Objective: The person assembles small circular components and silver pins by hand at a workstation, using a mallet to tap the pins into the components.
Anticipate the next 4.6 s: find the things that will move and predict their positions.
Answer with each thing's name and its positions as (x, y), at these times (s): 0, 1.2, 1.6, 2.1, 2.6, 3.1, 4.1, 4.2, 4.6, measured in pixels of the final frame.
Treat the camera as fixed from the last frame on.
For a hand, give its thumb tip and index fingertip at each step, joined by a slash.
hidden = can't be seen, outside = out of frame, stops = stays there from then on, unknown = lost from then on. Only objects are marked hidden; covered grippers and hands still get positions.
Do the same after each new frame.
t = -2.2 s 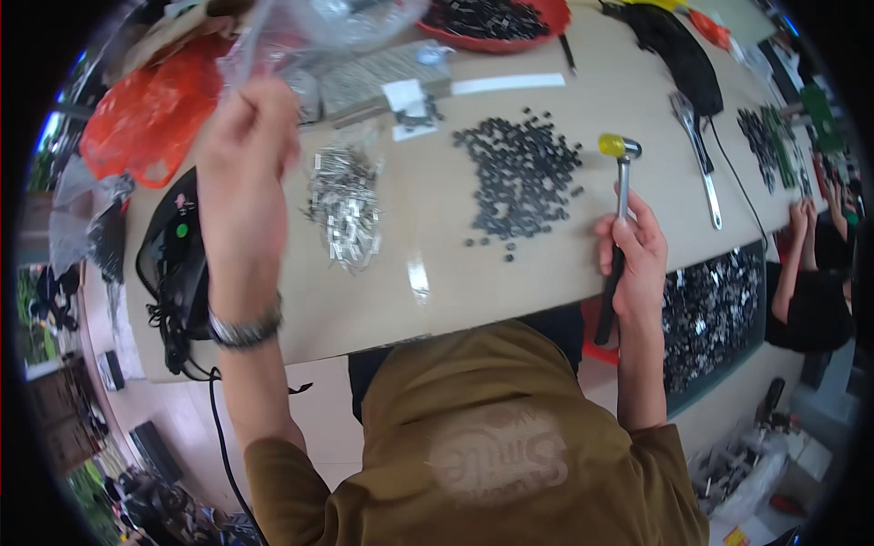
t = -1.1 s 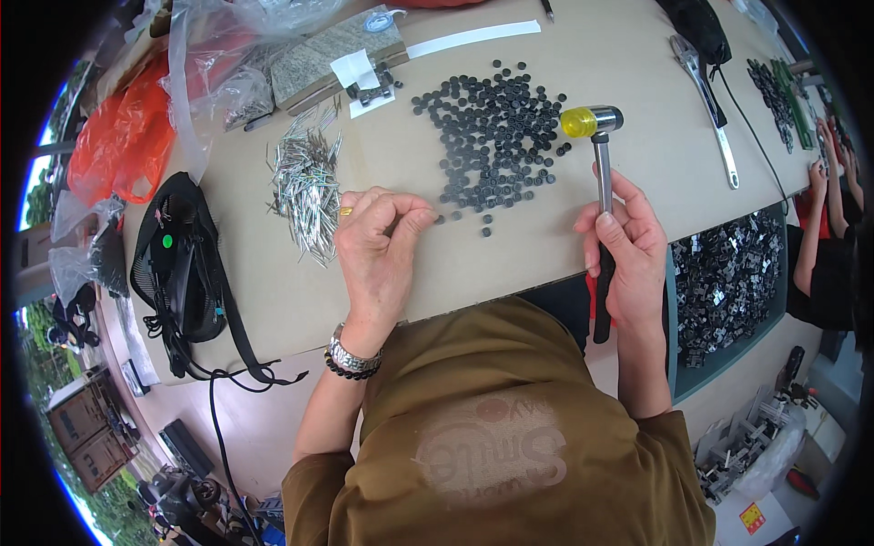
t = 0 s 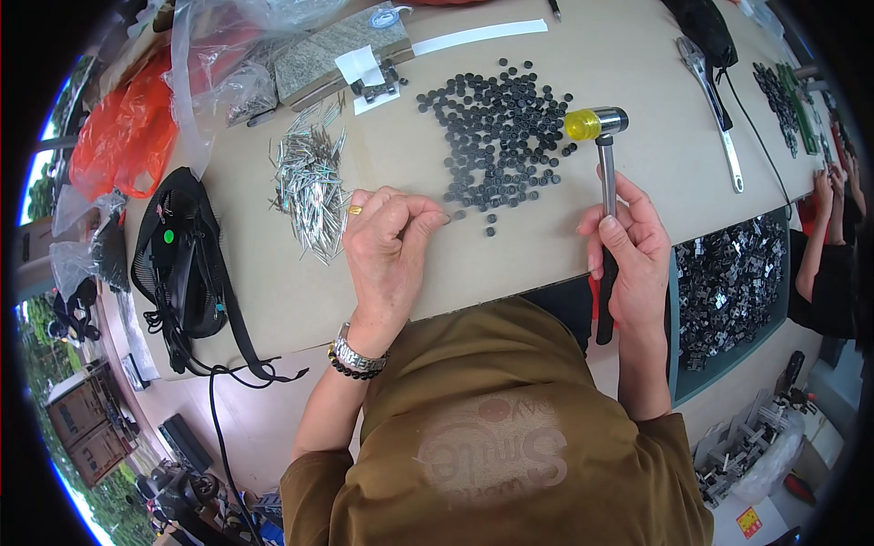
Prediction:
mallet with yellow tip: hidden (579, 212) (505, 210) (497, 219) (512, 204) (465, 215) (446, 239) (448, 238) (511, 231)
small black disc: (489, 232) (489, 232) (493, 227) (490, 228) (487, 230) (447, 236) (440, 241) stops
left hand: (437, 213)/(431, 219) (427, 237)/(427, 234) (432, 238)/(421, 239) (433, 243)/(426, 242) (433, 243)/(427, 244) (436, 245)/(430, 247) (432, 246)/(429, 243) (430, 245)/(427, 241) (431, 248)/(425, 251)

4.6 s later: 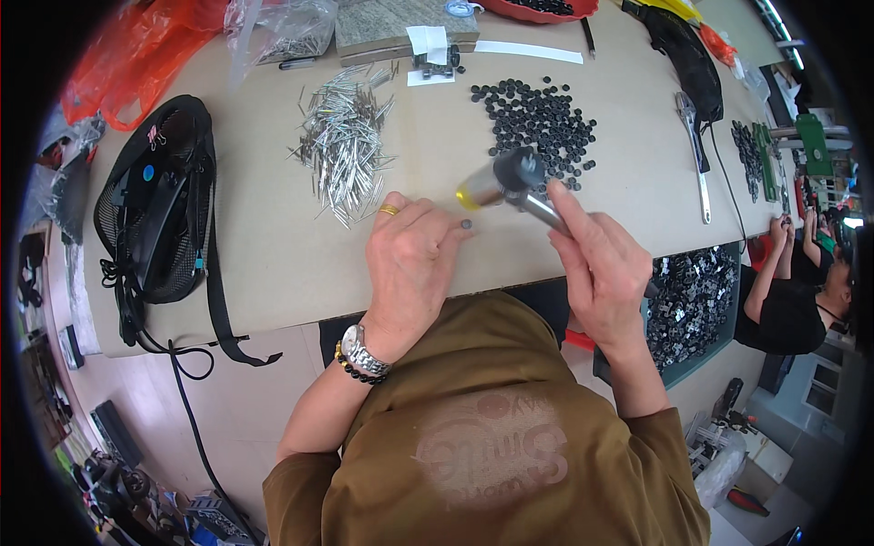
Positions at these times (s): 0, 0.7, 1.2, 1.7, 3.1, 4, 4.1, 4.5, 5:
mallet with yellow tip: (553, 218) (559, 243) (614, 206) (614, 208) (584, 207) (581, 208) (581, 207) (545, 204) (507, 195)
small black disc: (523, 206) (523, 206) (523, 206) (523, 206) (523, 206) (523, 206) (523, 206) (523, 206) (495, 200)
left hand: (457, 228)/(453, 229) (457, 226)/(445, 232) outside (387, 167)/(375, 159) (479, 181)/(477, 176) (471, 182)/(481, 180) (467, 181)/(477, 179) (446, 219)/(453, 219) (457, 228)/(462, 223)
right hand: (559, 237)/(550, 182) (562, 248)/(548, 202) (614, 186)/(603, 159) (610, 193)/(601, 164) (584, 212)/(568, 184) (581, 215)/(566, 186) (581, 216)/(566, 186) (536, 223)/(540, 195) (505, 202)/(511, 189)

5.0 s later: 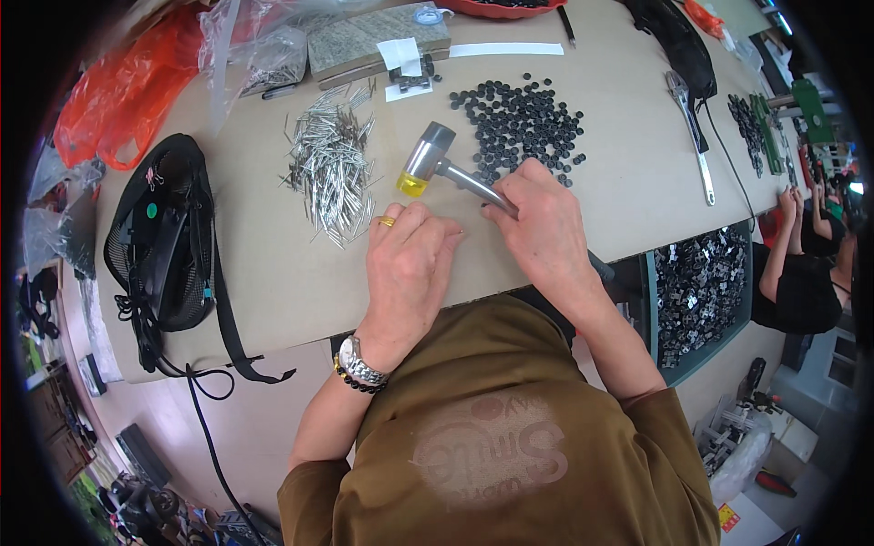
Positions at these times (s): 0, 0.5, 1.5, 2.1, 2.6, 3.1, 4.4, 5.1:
mallet with yellow tip: (497, 201) (475, 217) (537, 218) (540, 242) (604, 206) (609, 204) (552, 244) (465, 264)
small black disc: (485, 207) (476, 215) (458, 232) hidden hidden hidden hidden hidden
bunch of small black discs: hidden hidden hidden hidden hidden (520, 183) (520, 183) (455, 180)
left hand: (450, 239)/(453, 234) (449, 234)/(452, 224) (446, 238)/(446, 233) (441, 234)/(444, 232) (499, 80)/(484, 71) (379, 171)/(357, 169) (437, 279)/(443, 282) (421, 314)/(419, 311)
right hand: (495, 208)/(499, 195) (472, 234)/(470, 214) (544, 240)/(530, 184) (555, 252)/(527, 211) (602, 189)/(587, 165) (605, 189)/(592, 162) (575, 236)/(550, 174) (473, 265)/(459, 188)

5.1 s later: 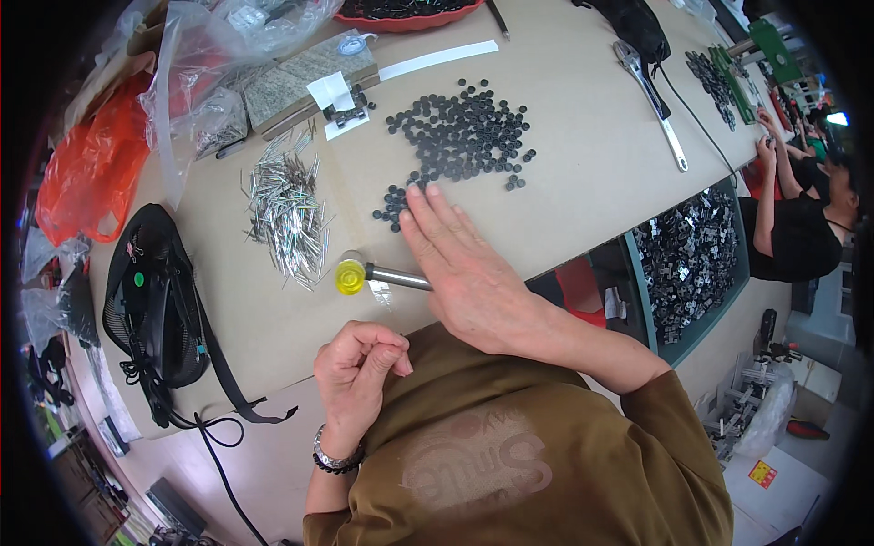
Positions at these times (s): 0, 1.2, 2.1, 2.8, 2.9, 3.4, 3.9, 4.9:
mallet with yellow tip: (432, 285) (554, 217) (568, 226) (555, 211) (527, 208) (469, 221) (459, 236) (451, 261)
left hand: (394, 341)/(393, 339) (409, 261)/(405, 258) (434, 253)/(430, 248) (429, 254)/(433, 245) (427, 263)/(434, 251) (432, 262)/(432, 256) (430, 260)/(435, 249) (432, 265)/(438, 251)
right hand: (441, 283)/(411, 212) (541, 260)/(505, 181) (543, 231)/(520, 185) (531, 231)/(512, 202) (512, 231)/(500, 208) (465, 233)/(468, 221) (449, 258)/(463, 245) (457, 261)/(450, 249)

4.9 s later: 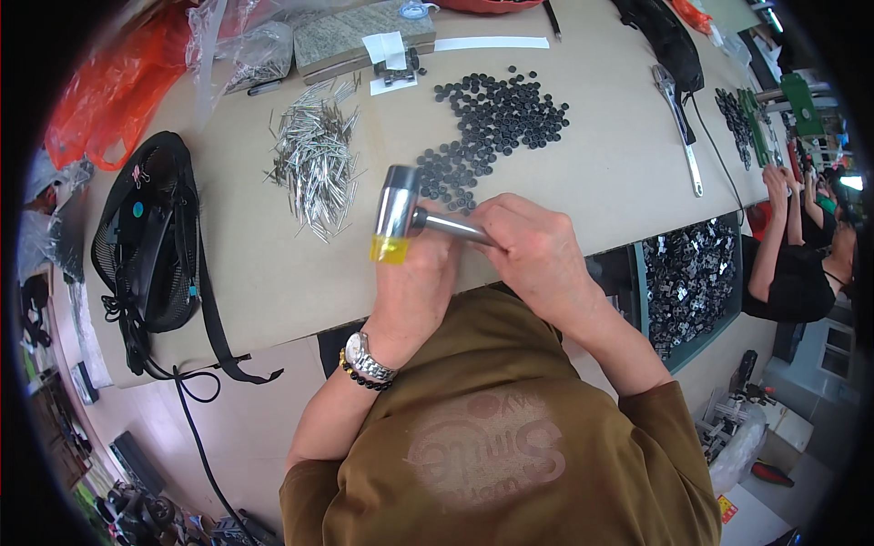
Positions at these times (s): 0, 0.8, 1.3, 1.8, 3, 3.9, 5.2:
mallet with yellow tip: (478, 235) (552, 246) (586, 199) (590, 201) (552, 201) (563, 195) (480, 212)
left hand: (454, 237)/(465, 224) (453, 235)/(444, 242) (451, 226)/(454, 220) outside (441, 218)/(437, 214) (459, 213)/(459, 207) (431, 247)/(433, 238)
right hand: (483, 236)/(479, 223) (570, 254)/(538, 210) (582, 213)/(582, 159) (581, 185)/(568, 154) (545, 201)/(531, 171) (560, 198)/(540, 171) (471, 219)/(471, 204)

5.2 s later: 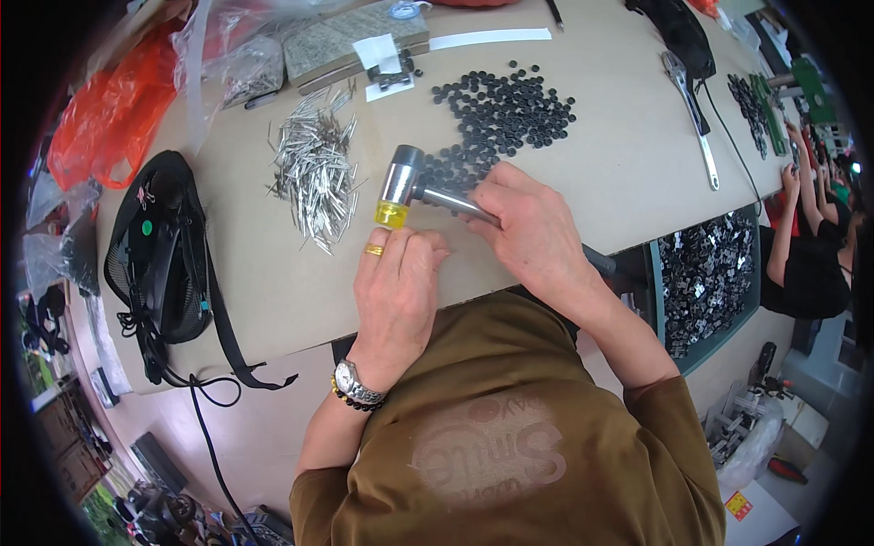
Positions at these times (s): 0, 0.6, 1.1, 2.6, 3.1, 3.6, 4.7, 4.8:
mallet with yellow tip: (485, 216) (466, 219) (456, 228) (455, 234) (457, 233) (456, 231) (521, 256) (543, 253)
right hand: (476, 223)/(476, 208) (451, 245)/(457, 231) (444, 246)/(453, 227) (446, 249)/(454, 235) (449, 250)/(456, 232) (444, 251)/(450, 233) (539, 258)/(508, 224) (538, 257)/(516, 222)

